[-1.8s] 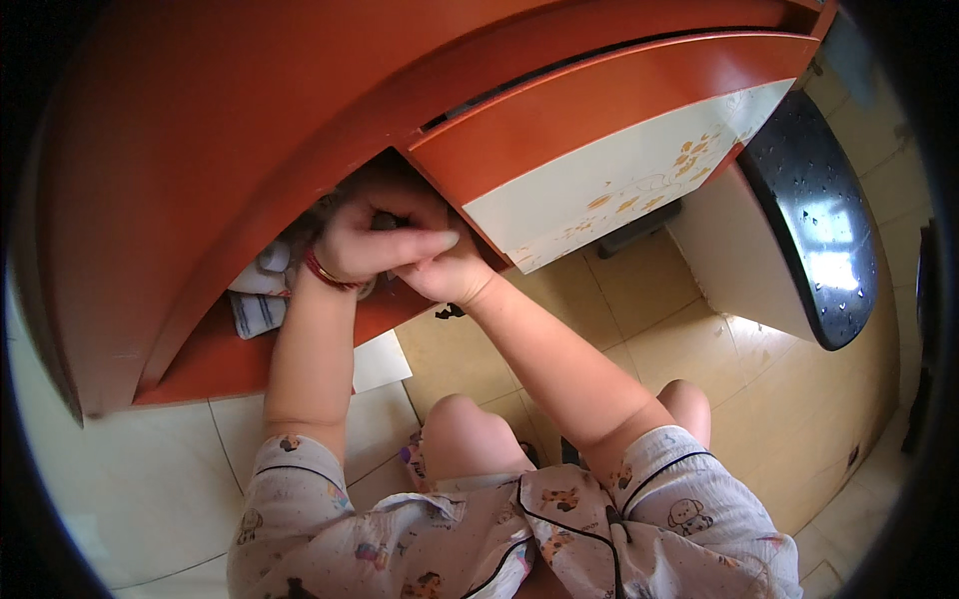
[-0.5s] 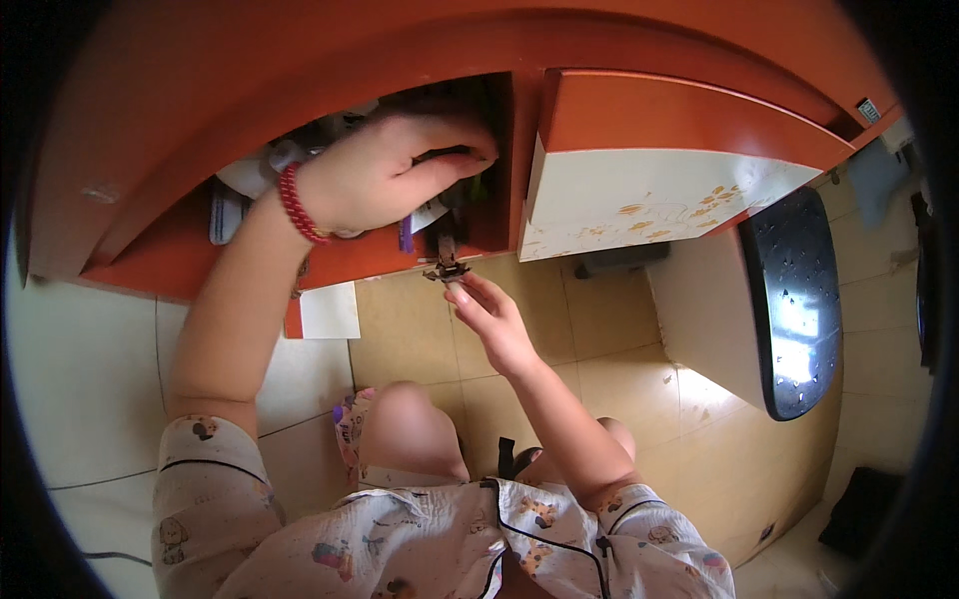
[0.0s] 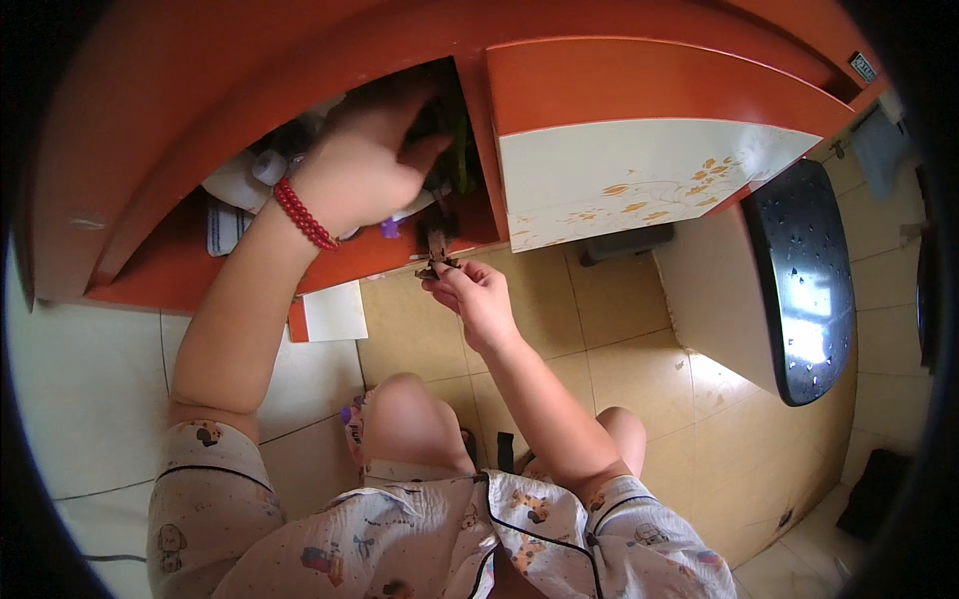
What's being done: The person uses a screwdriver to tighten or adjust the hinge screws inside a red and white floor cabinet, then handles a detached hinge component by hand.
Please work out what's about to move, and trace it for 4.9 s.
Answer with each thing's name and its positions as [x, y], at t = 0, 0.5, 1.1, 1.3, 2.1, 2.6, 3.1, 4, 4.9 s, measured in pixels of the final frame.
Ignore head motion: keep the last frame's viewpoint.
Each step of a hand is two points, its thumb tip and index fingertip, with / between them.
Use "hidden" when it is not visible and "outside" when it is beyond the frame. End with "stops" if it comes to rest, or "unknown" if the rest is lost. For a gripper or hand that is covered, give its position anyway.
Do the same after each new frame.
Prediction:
green and black screwdriver: [426, 138] [353, 210] [276, 331] [281, 357] [304, 304] [300, 306] [204, 312] [204, 310] [196, 348]
left hand: [430, 145]/[445, 90] [350, 198]/[309, 169] [286, 308]/[277, 317] [309, 280]/[296, 298] [308, 281]/[300, 291] [309, 287]/[300, 294] [209, 303]/[190, 294] [208, 305]/[187, 296] [188, 345]/[171, 335]
right hand: [444, 264]/[444, 276] [449, 281]/[445, 279] [350, 315]/[358, 315] [359, 318]/[367, 322] [364, 312]/[367, 317] [325, 281]/[315, 292] [308, 279]/[319, 293] [308, 281]/[315, 292] [308, 284]/[308, 281]

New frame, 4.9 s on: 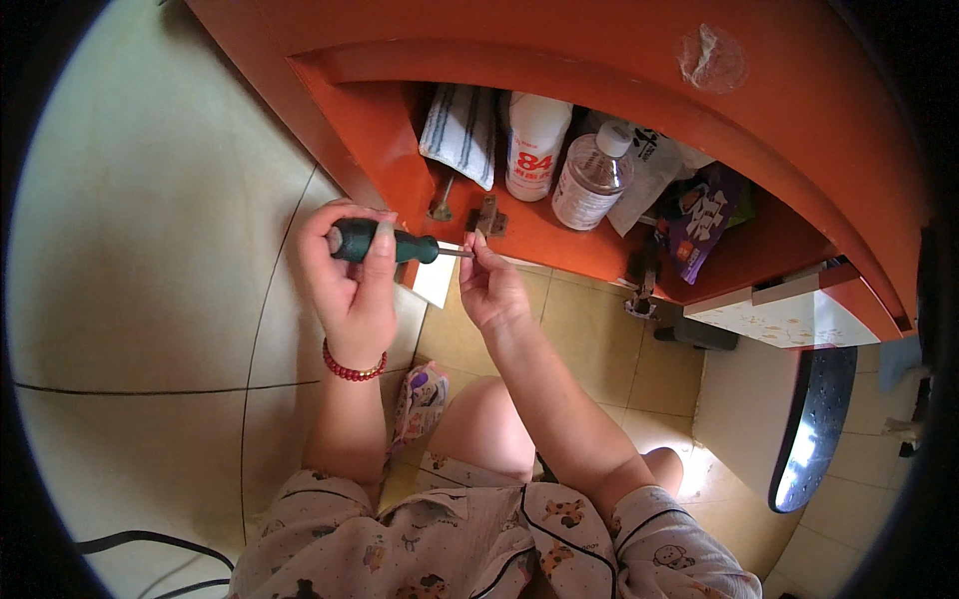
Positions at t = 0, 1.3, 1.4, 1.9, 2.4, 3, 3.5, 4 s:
green and black screwdriver: [396, 246] [426, 192] [423, 193] [421, 196] [463, 166] [464, 99] [495, 124] [466, 130]
left hand: [381, 235]/[358, 207] [433, 178]/[405, 158] [431, 180]/[402, 158] [428, 182]/[398, 163] [475, 168]/[457, 133] [503, 147]/[483, 116] [505, 153]/[492, 130] [462, 150]/[451, 125]
right hand: [480, 240]/[478, 235] [490, 235]/[482, 238] [490, 236]/[483, 238] [489, 236]/[482, 236] [490, 235]/[484, 233] [489, 233]/[482, 240] [490, 233]/[488, 245] [491, 232]/[493, 249]

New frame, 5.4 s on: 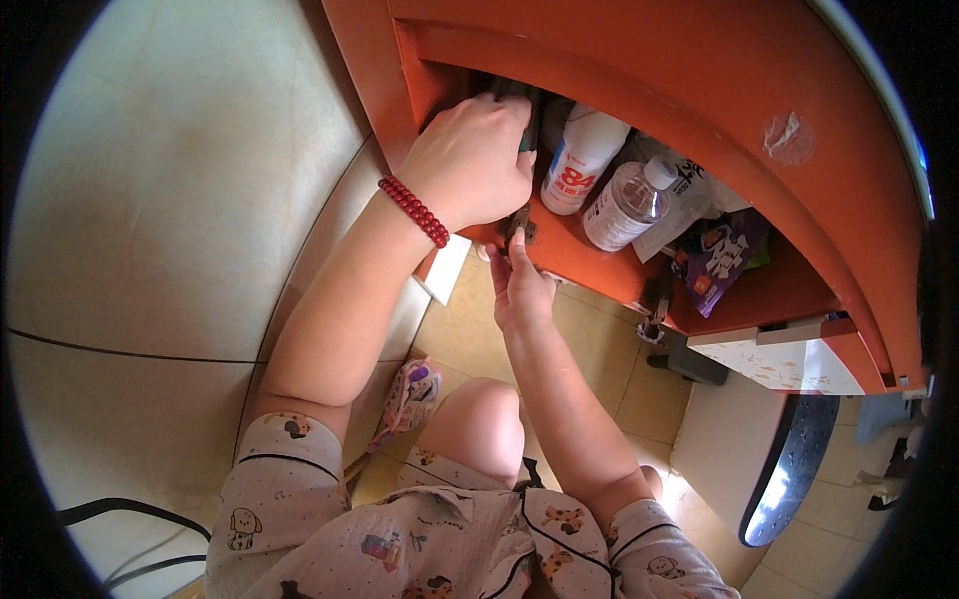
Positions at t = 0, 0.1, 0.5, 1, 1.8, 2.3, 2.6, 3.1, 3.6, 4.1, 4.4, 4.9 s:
green and black screwdriver: [529, 132] [530, 132] [520, 135] [526, 117] [531, 142] [535, 160] [527, 172] [522, 157] [518, 169] [520, 161] [482, 161] [478, 193]
left hand: [520, 154]/[511, 128] [520, 155]/[509, 128] [525, 167]/[518, 137] [540, 155]/[524, 120] [535, 169]/[522, 125] [563, 167]/[534, 143] [545, 165]/[524, 143] [560, 167]/[512, 146] [543, 188]/[527, 160] [533, 171]/[510, 147] [515, 134]/[469, 139] [479, 146]/[447, 148]
right hand: [521, 232]/[518, 253] [521, 231]/[518, 251] [523, 233]/[520, 253] [521, 234]/[515, 249] [516, 236]/[506, 250] [512, 236]/[502, 250] [514, 237]/[502, 248] [512, 238]/[498, 248] [511, 240]/[500, 252] [510, 239]/[498, 253] [509, 241]/[497, 253] [496, 244]/[494, 250]

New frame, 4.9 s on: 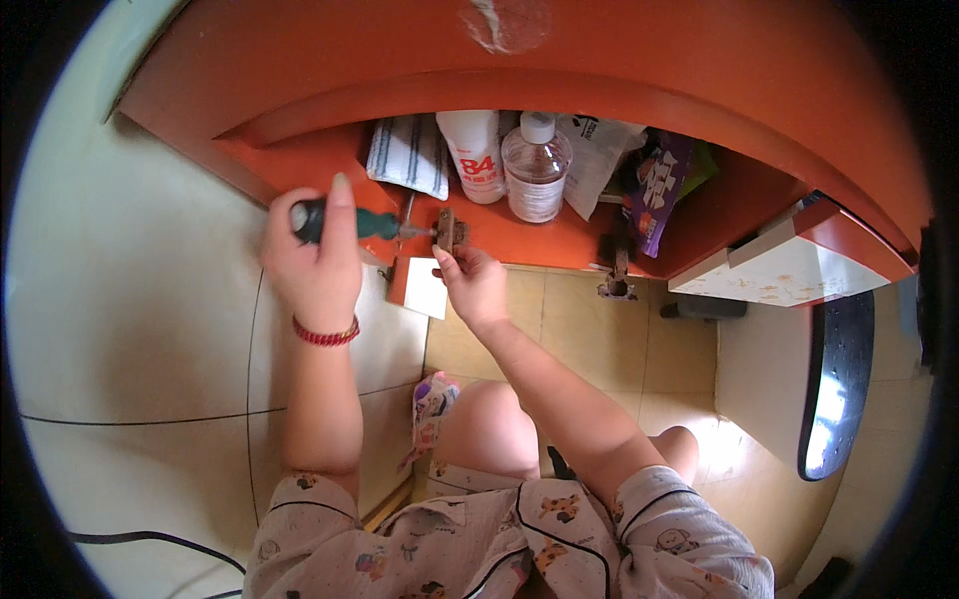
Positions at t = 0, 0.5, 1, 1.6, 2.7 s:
green and black screwdriver: [357, 225] [386, 254] [415, 270] [429, 311] [393, 259]
rusty metal hinge: [448, 232] [449, 237] [440, 234] [459, 283] [566, 341]
left hand: [336, 187]/[320, 198] [413, 228]/[394, 241] [442, 252]/[426, 252] [457, 304]/[441, 294] [405, 253]/[397, 250]
right hand: [438, 253]/[443, 258] [462, 254]/[461, 264] [487, 284]/[486, 302] [524, 308]/[533, 318] [573, 317]/[549, 321]

